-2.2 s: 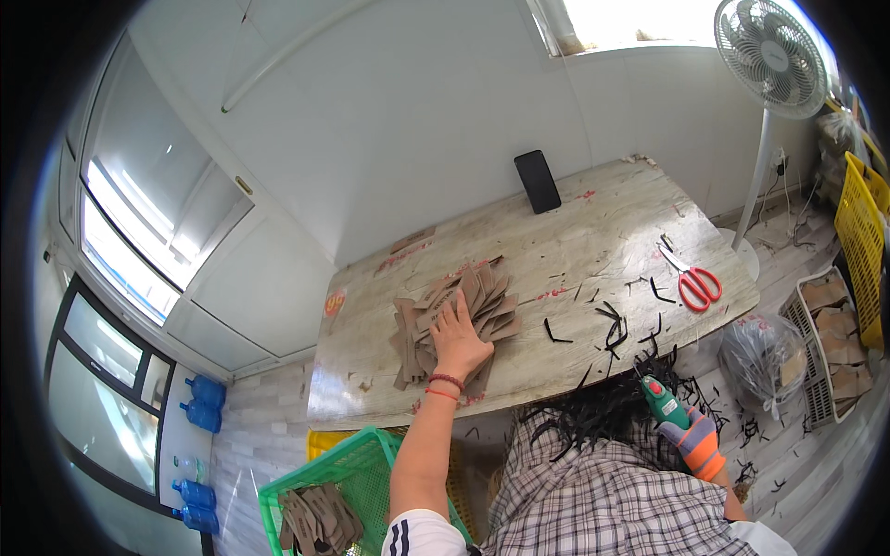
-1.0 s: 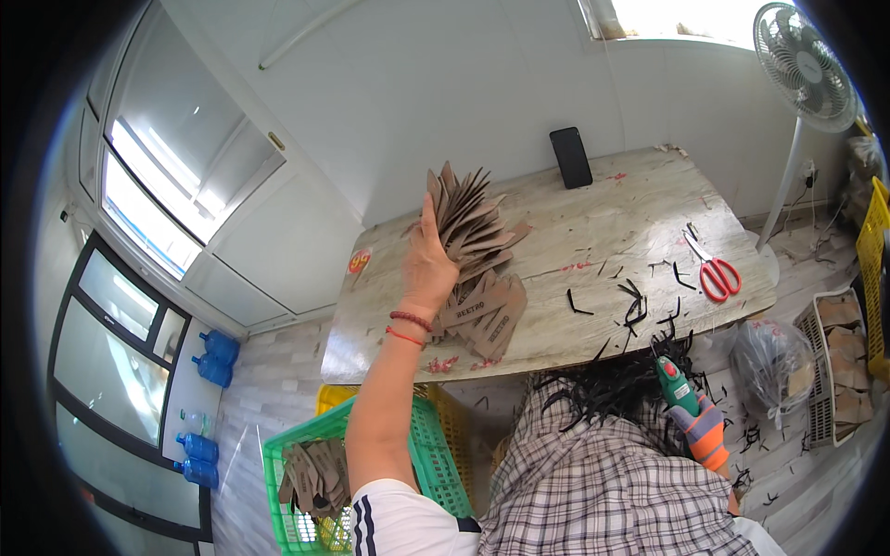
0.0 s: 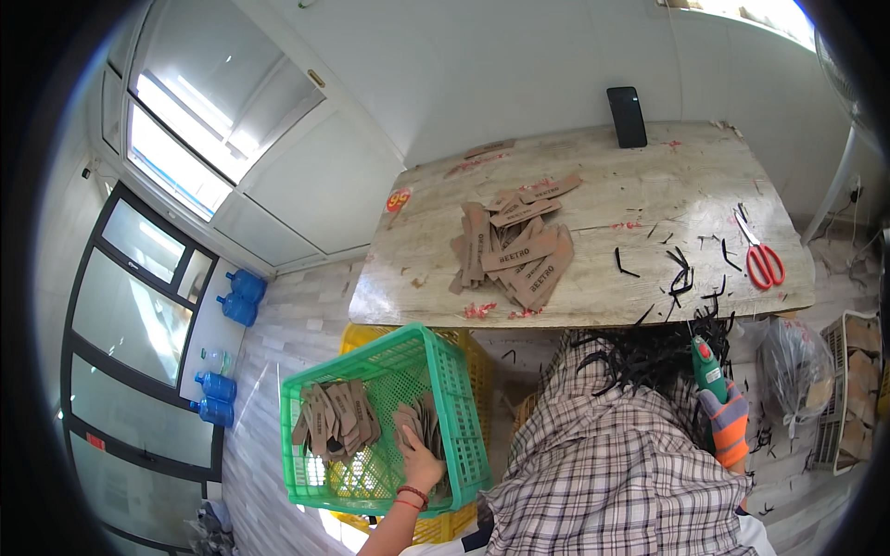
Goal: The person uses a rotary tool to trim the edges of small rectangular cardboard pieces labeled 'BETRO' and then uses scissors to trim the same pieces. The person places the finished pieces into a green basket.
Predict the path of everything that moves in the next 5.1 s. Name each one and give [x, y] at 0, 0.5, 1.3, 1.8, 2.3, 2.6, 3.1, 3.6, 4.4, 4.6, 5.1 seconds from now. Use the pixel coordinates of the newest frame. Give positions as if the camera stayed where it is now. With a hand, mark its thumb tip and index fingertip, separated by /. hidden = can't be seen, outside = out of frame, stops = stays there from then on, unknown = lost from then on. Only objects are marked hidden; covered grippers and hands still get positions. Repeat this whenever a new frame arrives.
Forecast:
small bunch of brown cardboard pieces: [524, 208] [524, 208] [525, 199] [425, 247] [417, 422] [416, 421] [413, 420] [413, 420] [413, 420] [413, 420] hidden
single brown cardboard piece: [558, 188] [558, 188] [558, 188] [558, 188] [558, 188] [558, 188] [573, 190] [520, 169] hidden hidden hidden
bunch of brown cardboard pieces: [535, 264] [535, 264] [535, 264] [535, 264] [535, 264] [535, 264] [535, 264] [535, 264] [553, 242] [552, 240] [402, 285]
left hand: [444, 458]/[401, 427] [407, 399]/[396, 402] [504, 216]/[500, 213] [394, 292]/[384, 253] [434, 456]/[417, 434] [486, 280]/[481, 266] [572, 204]/[562, 196] [511, 205]/[506, 178] [543, 272]/[538, 236] [538, 265]/[539, 231] [399, 332]/[375, 287]

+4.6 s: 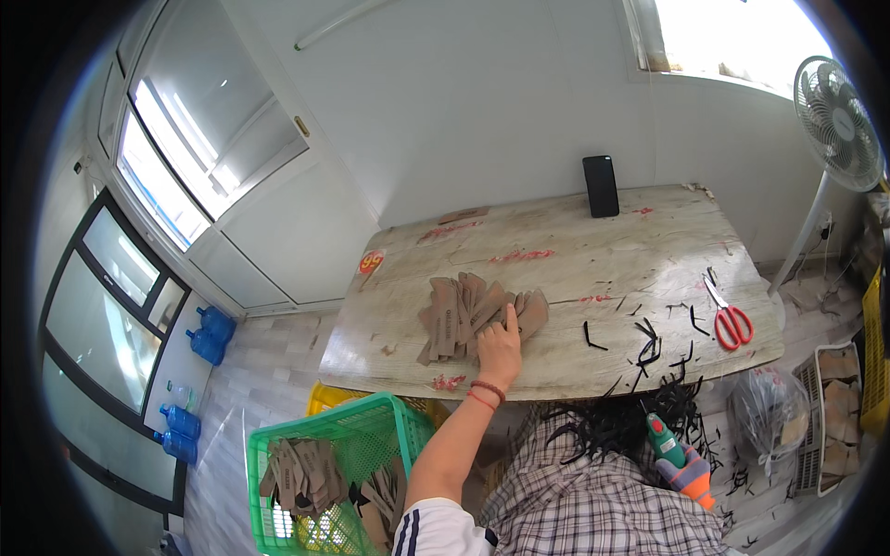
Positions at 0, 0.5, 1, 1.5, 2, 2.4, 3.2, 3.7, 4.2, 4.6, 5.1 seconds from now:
bunch of brown cardboard pieces: [521, 316] [375, 365] [388, 488] [385, 501] [385, 501] [385, 501] [385, 501] [385, 501] [385, 501] hidden hidden
fanned bunch of brown cardboard pieces: [458, 316] [458, 316] [458, 316] [464, 305] [454, 311] [445, 309] [335, 504] [360, 523] [369, 523] hidden hidden
single brown cardboard piece: hidden [500, 350] [500, 350] [500, 350] [500, 350] [500, 350] [500, 350] [500, 350] [500, 350] [500, 350] [437, 357]
left hand: [507, 338]/[509, 305] [371, 406]/[348, 363] [408, 514]/[375, 486] [489, 319]/[430, 297] [461, 333]/[429, 304] [432, 335]/[415, 303] [349, 530]/[312, 509] [335, 511]/[339, 514] [339, 498]/[345, 502] [453, 390]/[451, 372] [427, 383]/[425, 361]

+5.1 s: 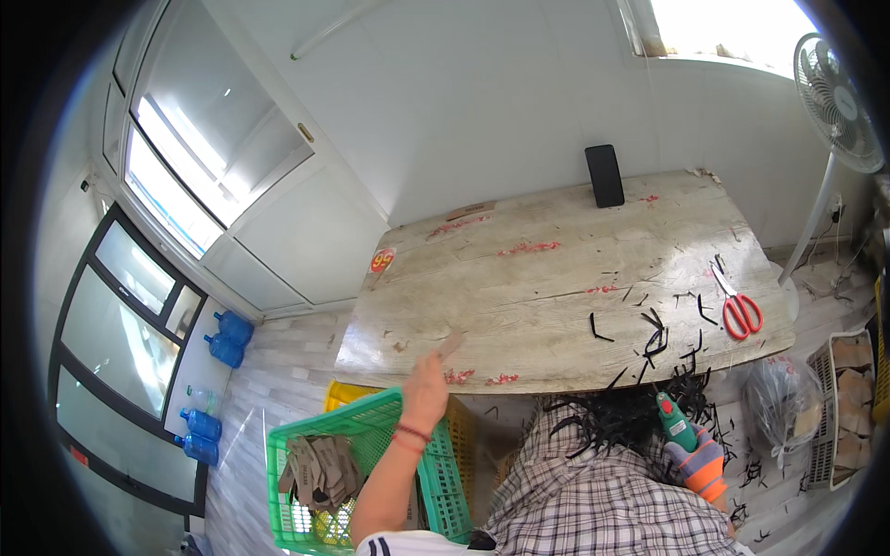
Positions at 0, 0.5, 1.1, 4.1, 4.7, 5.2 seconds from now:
green electric trimming tool: [679, 427] [691, 356] [698, 343] [707, 326] stops
brown cardboard piece with black backing: [470, 210] [470, 210] [470, 210] hidden [469, 213] [525, 233]
left hand: [436, 378]/[433, 356] [390, 502]/[384, 483] [485, 262]/[478, 242] [664, 83]/[703, 48] [474, 228]/[467, 212] [526, 259]/[524, 250]
right hand: [669, 447]/[688, 426] [683, 375]/[705, 358] [685, 363]/[707, 353] [778, 234]/[792, 198] [663, 164]/[677, 154] [706, 158]/[715, 136]

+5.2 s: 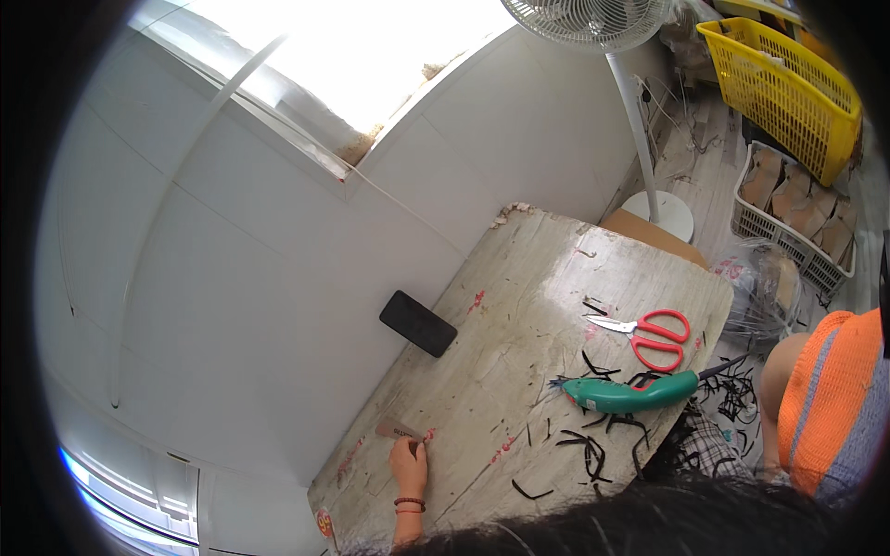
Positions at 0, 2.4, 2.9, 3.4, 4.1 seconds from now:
brown cardboard piece with black backing: [400, 432] [517, 483] [517, 483] [517, 483] [529, 499]

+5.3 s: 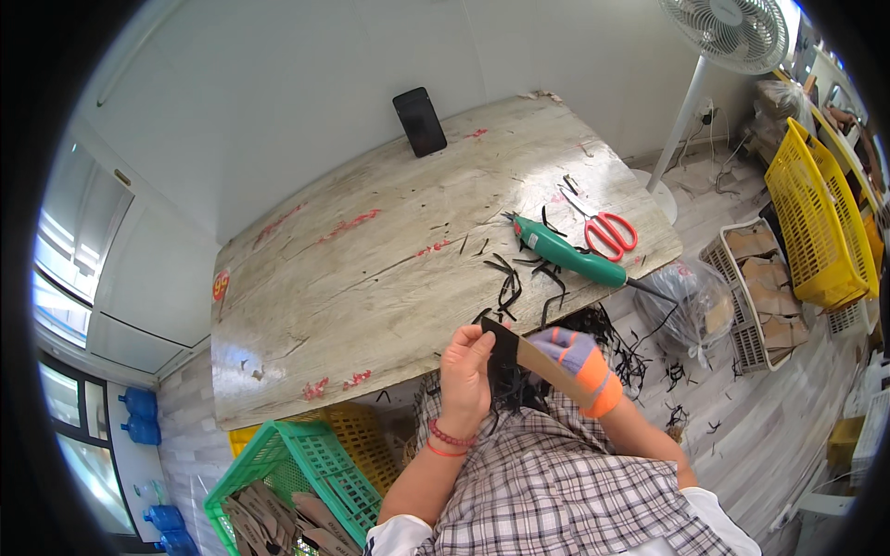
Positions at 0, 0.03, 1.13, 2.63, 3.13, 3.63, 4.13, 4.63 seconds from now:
green electric trimming tool: [567, 254] [567, 254] [576, 345] [585, 411] [581, 412] [581, 369] [534, 263] [547, 269]
brown cardboard piece with black backing: [535, 360] [533, 358] [487, 366] [442, 384] [442, 383] [452, 390] [470, 366] [501, 369]
left hand: [489, 335]/[491, 329] [482, 335]/[483, 328] [457, 331]/[448, 330] [475, 390]/[474, 343] [478, 395]/[485, 343] [457, 364]/[453, 336] [434, 351]/[426, 338] [479, 353]/[466, 339]
right hand: [538, 340]/[536, 336] [544, 327]/[543, 318] [567, 365]/[574, 352] [581, 443]/[589, 404] [581, 446]/[589, 403] [574, 395]/[583, 374] [529, 279]/[544, 246] [510, 367]/[510, 353]

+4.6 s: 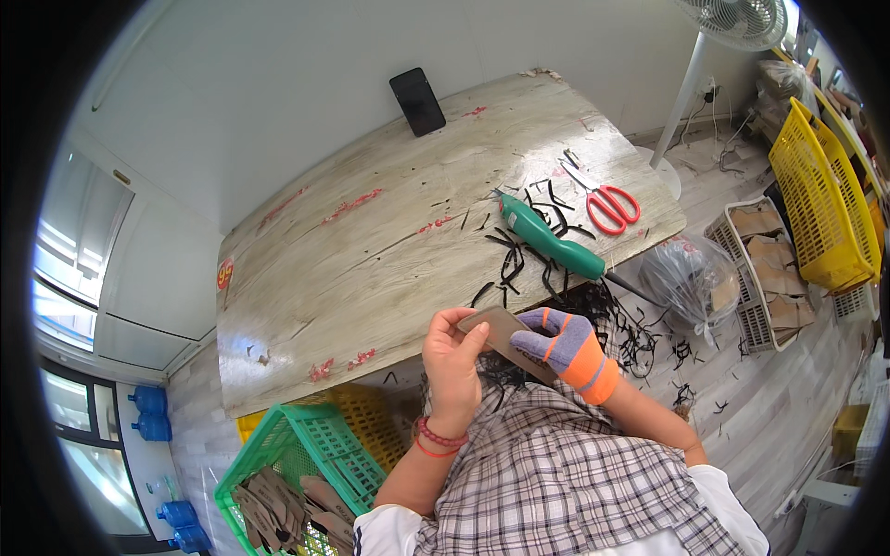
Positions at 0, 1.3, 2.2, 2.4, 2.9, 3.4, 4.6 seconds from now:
red-handled scissors: [604, 200] [635, 218] [553, 389] stops
brown cardboard piece with black backing: [506, 342] [505, 334] [529, 326] stops
left hand: [484, 326]/[471, 312] [468, 329]/[471, 329] [488, 328]/[494, 312] stops
right hand: [515, 340]/[515, 326] [631, 232]/[631, 223] [595, 369]/[533, 424] stops

